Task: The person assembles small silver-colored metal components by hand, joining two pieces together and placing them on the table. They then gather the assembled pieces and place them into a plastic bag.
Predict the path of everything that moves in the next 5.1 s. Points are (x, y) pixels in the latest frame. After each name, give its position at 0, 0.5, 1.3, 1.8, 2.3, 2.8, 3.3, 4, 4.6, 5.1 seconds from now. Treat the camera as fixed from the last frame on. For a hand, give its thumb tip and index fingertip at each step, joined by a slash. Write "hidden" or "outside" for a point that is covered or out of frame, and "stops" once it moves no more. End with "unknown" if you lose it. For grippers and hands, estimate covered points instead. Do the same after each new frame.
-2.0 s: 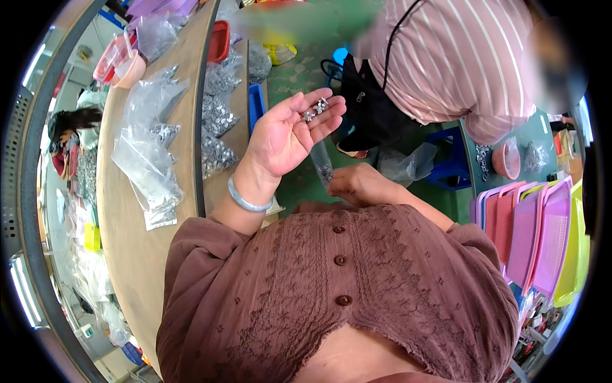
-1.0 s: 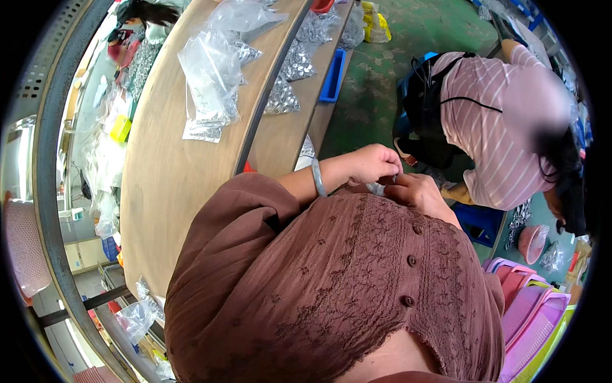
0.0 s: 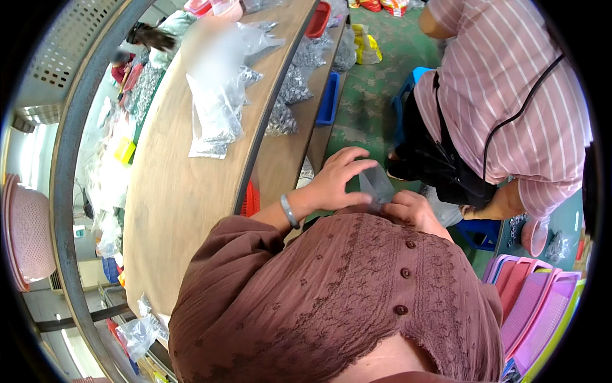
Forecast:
small clear plastic bag with a few metal parts: (376, 185) (367, 182) (385, 178) (365, 151) (383, 106) (406, 68) (407, 74) (406, 167) (404, 171) (400, 179)
small silver metal piece: hidden hidden hidden hidden hidden hidden hidden (442, 222) (442, 196) (425, 229)
left hand: (366, 198)/(372, 162) (348, 181)/(347, 176) (362, 154)/(361, 153) (345, 123)/(346, 120) (367, 76)/(368, 74) (389, 43)/(390, 40) (398, 51)/(400, 50) (396, 153)/(397, 153) (395, 160)/(396, 159) (391, 168)/(392, 167)
right hand: (391, 222)/(385, 209) (380, 220)/(382, 211) (417, 212)/(424, 189) (429, 200)/(431, 189) (430, 167)/(430, 161) (447, 148)/(445, 148) (403, 229)/(401, 231) (430, 233)/(436, 231) (442, 199)/(440, 198) (423, 231)/(425, 228)

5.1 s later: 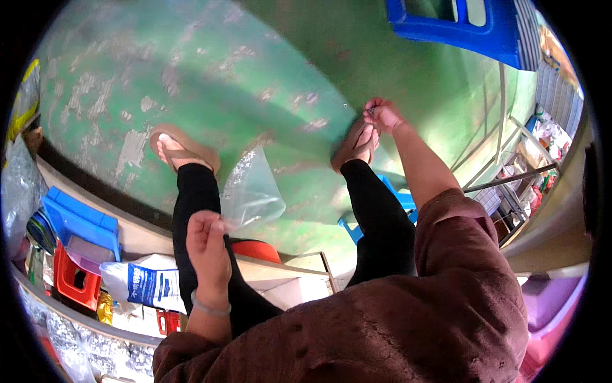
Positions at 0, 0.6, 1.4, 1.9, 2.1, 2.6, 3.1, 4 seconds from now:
small clear plastic bag with a few metal parts: (251, 191) (255, 194) (269, 244) (298, 375) outside outside (316, 365) (311, 374)
left hand: (218, 222)/(216, 219) (218, 220)/(214, 220) (224, 264)/(221, 261) outside outside outside outside outside
right hand: (370, 114)/(366, 106) (342, 109)/(346, 110) (400, 243)/(409, 227) unknown

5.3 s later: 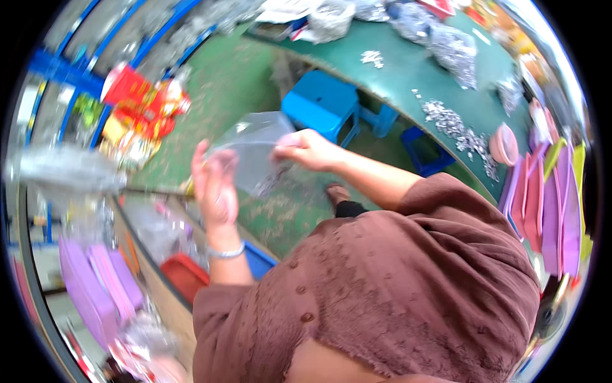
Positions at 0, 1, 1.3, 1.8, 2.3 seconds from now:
small clear plastic bag with a few metal parts: (254, 153) (149, 32) (142, 36) (150, 23) (146, 3)
left hand: (213, 166)/(204, 143) (148, 57)/(152, 51) (138, 56)/(141, 53) (105, 51)/(105, 50) (78, 32)/(78, 27)
right hand: (278, 154)/(277, 160) (156, 27)/(154, 33) (143, 42)/(142, 43) (153, 24)/(153, 26) (148, 4)/(149, 6)

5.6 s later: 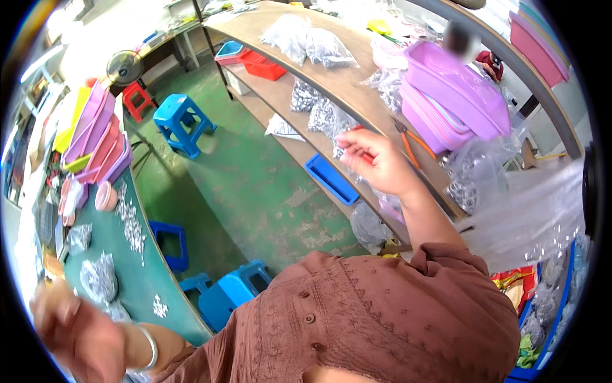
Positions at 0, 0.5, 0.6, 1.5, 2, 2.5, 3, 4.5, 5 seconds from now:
right hand: (345, 159)/(339, 142) (293, 75)/(305, 58) (285, 67)/(299, 47) (300, 57)/(315, 44) (269, 53)/(274, 47) (279, 53)/(285, 47) (283, 42)/(297, 38) (289, 40)/(289, 42) (284, 40)/(287, 45)

